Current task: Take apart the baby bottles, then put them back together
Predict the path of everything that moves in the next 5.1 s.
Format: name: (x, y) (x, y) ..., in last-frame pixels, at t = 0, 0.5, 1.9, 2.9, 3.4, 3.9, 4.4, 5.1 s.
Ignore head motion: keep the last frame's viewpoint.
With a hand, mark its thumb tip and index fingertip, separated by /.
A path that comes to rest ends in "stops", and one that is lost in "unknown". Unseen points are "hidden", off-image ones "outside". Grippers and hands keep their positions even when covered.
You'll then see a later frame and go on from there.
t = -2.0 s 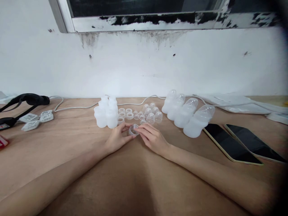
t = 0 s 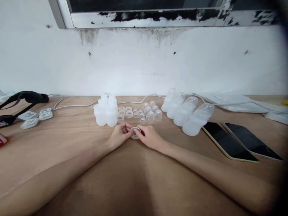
translucent screw ring: (135, 133) (133, 133) (134, 134) (134, 133) (134, 133) (135, 134) (136, 128) (141, 121)
clear silicone nipple: (135, 133) (133, 132) (134, 133) (134, 133) (134, 132) (135, 133) (136, 127) (141, 120)
frosted baby bottle body: (112, 116) (112, 116) (112, 116) (112, 116) (112, 116) (112, 116) (118, 119) (127, 122)
left hand: (135, 132)/(133, 130) (134, 130)/(131, 129) (134, 133)/(133, 131) (133, 133)/(131, 130) (135, 134)/(131, 130) (134, 135)/(131, 130) (130, 123)/(124, 109) (130, 128)/(126, 119)
right hand: (135, 130)/(139, 136) (139, 134)/(135, 133) (135, 132)/(129, 129) (136, 132)/(130, 129) (136, 133)/(130, 129) (136, 132)/(131, 130) (136, 127)/(133, 124) (145, 118)/(142, 116)

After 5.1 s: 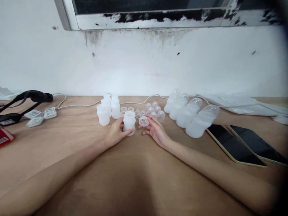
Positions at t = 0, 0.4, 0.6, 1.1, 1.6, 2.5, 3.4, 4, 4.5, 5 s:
translucent screw ring: (144, 122) (144, 121) (143, 123) (142, 125) (144, 124) (146, 128) (141, 121) (137, 117) (138, 120) (142, 124)
clear silicone nipple: (144, 121) (146, 119) (146, 122) (147, 124) (149, 124) hidden (145, 120) (141, 115) (142, 119) (146, 123)
frosted baby bottle body: (130, 122) (132, 123) (131, 126) (127, 129) (131, 126) (133, 129) (128, 126) (126, 123) (127, 125) (129, 127)
clear dome cap: (161, 116) (161, 116) (161, 116) (161, 116) (161, 116) (161, 116) (162, 119) (144, 123) (147, 119) (147, 123)
left hand: (133, 129)/(129, 120) (134, 132)/(131, 121) (134, 134)/(132, 121) (130, 123)/(131, 130) (133, 130)/(130, 121) (133, 135)/(133, 122) (129, 131)/(126, 121) (127, 125)/(124, 121) (128, 127)/(126, 122) (131, 129)/(128, 125)
right hand: (148, 118)/(145, 117) (147, 121)/(146, 114) (145, 125)/(144, 117) (145, 131)/(142, 121) (147, 122)/(142, 116) (143, 122)/(145, 131) (162, 120)/(163, 114) (147, 120)/(144, 119) (152, 118)/(148, 115) (148, 124)/(144, 118)

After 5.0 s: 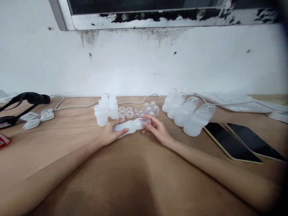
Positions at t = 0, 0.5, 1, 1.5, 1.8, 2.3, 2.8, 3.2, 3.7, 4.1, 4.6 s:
translucent screw ring: (139, 124) (140, 125) (171, 85) (169, 92) (168, 95) (166, 99) stops
clear silicone nipple: (144, 122) (145, 123) (177, 80) hidden hidden hidden hidden hidden hidden hidden hidden
frosted baby bottle body: (126, 128) (125, 131) (158, 95) (164, 106) stops
clear dome cap: (145, 123) (146, 123) (180, 80) (174, 87) (171, 90) (168, 95) stops
translucent screw ring: (120, 119) (120, 119) (120, 119) (120, 119) (120, 119) (120, 119) (120, 119) (120, 119) (121, 119) (129, 127) (128, 131)
clear silicone nipple: hidden hidden (143, 120) (143, 120) (143, 120) (143, 120) (143, 120) (143, 120) (143, 120) (142, 122) (139, 128)
left hand: (128, 129)/(126, 125) (125, 123)/(131, 134) (131, 127)/(135, 133) (133, 134)/(135, 134) (134, 135)/(135, 135) (132, 144)/(135, 129) (132, 144)/(135, 129) (132, 144)/(135, 130) (128, 131)/(127, 121) (131, 135)/(133, 123) (131, 136)/(131, 127)
right hand: (145, 124)/(142, 118) (145, 128)/(140, 119) (173, 85)/(176, 74) (164, 94)/(169, 88) (164, 95)/(170, 91) (135, 144)/(135, 130) (136, 143)/(134, 130) (136, 143)/(134, 130) (143, 124)/(145, 113) (144, 120)/(142, 120) (138, 131)/(137, 127)

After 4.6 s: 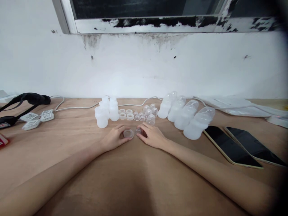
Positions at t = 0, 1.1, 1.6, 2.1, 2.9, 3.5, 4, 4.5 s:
translucent screw ring: (129, 134) (131, 131) (133, 132) (135, 133) (135, 134) stops
clear silicone nipple: (139, 130) (136, 129) (134, 131) (135, 132) (135, 134) stops
left hand: (131, 139)/(131, 130) (132, 136)/(133, 124) (135, 138)/(136, 126) (135, 138)/(138, 126) (134, 134)/(133, 131) (133, 133)/(131, 132) (133, 135)/(130, 133) (133, 136)/(131, 134)
right hand: (138, 134)/(138, 129) (139, 133)/(134, 124) (138, 134)/(136, 132) (137, 129)/(134, 126) (135, 133)/(133, 133) stops

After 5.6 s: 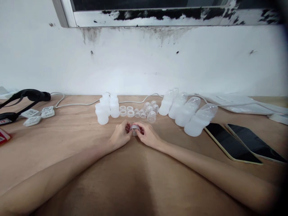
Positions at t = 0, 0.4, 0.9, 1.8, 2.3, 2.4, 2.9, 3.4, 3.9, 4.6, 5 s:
translucent screw ring: (135, 129) (135, 128) (135, 129) (141, 121) (142, 120) (142, 120) (141, 117) (138, 126) (139, 127) (138, 126) (140, 128)
clear silicone nipple: (135, 131) (135, 130) (135, 130) (141, 118) (142, 119) (142, 119) (142, 115) (142, 125) stops
frosted baby bottle body: (102, 115) (102, 115) (102, 115) (102, 114) (125, 122) (125, 122) (127, 121) (126, 128) (127, 128) (127, 128) (129, 130)
left hand: (132, 131)/(132, 129) (133, 127)/(133, 126) (133, 127)/(132, 128) (108, 113)/(97, 108) (128, 127)/(124, 116) (128, 128)/(125, 116) (130, 129)/(127, 117) (129, 133)/(132, 122) (130, 136)/(131, 122) (130, 135)/(131, 121) (131, 136)/(133, 122)
right hand: (137, 130)/(131, 126) (137, 126)/(132, 124) (136, 128)/(131, 126) (145, 116)/(139, 114) (145, 116)/(140, 115) (145, 116)/(140, 115) (146, 115)/(142, 112) (141, 130)/(135, 123) (138, 125)/(136, 126) (139, 126)/(136, 122) (138, 126)/(139, 130)

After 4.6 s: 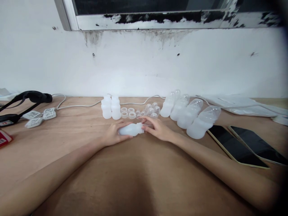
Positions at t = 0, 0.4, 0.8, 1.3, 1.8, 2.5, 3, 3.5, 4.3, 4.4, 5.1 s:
translucent screw ring: (140, 128) (142, 130) (140, 127) (141, 130) (144, 131) (141, 130) (139, 123) (137, 120) (137, 119) (137, 120) (140, 126)
clear silicone nipple: (146, 127) (145, 127) (144, 127) (146, 129) (147, 129) (147, 130) (144, 120) (142, 117) (141, 116) (142, 118) (146, 124)
clear dome cap: (153, 116) (153, 116) (153, 116) (153, 116) (153, 116) (153, 116) (154, 118) (143, 132) (147, 119) (145, 117) (147, 123)
left hand: (132, 138)/(133, 123) (133, 139)/(135, 124) (132, 137)/(134, 122) (133, 137)/(135, 123) (136, 141)/(138, 125) (133, 139)/(135, 125) (133, 132)/(133, 120) (132, 129)/(131, 119) (131, 128)/(131, 120) (132, 129)/(131, 120) (132, 129)/(135, 135)
right hand: (142, 128)/(138, 124) (140, 128)/(141, 132) (140, 132)/(137, 121) (138, 128)/(145, 134) (146, 124)/(148, 133) (138, 139)/(135, 127) (151, 116)/(153, 110) (139, 133)/(140, 127) (151, 115)/(147, 117) (150, 117)/(147, 115) (146, 132)/(140, 121)

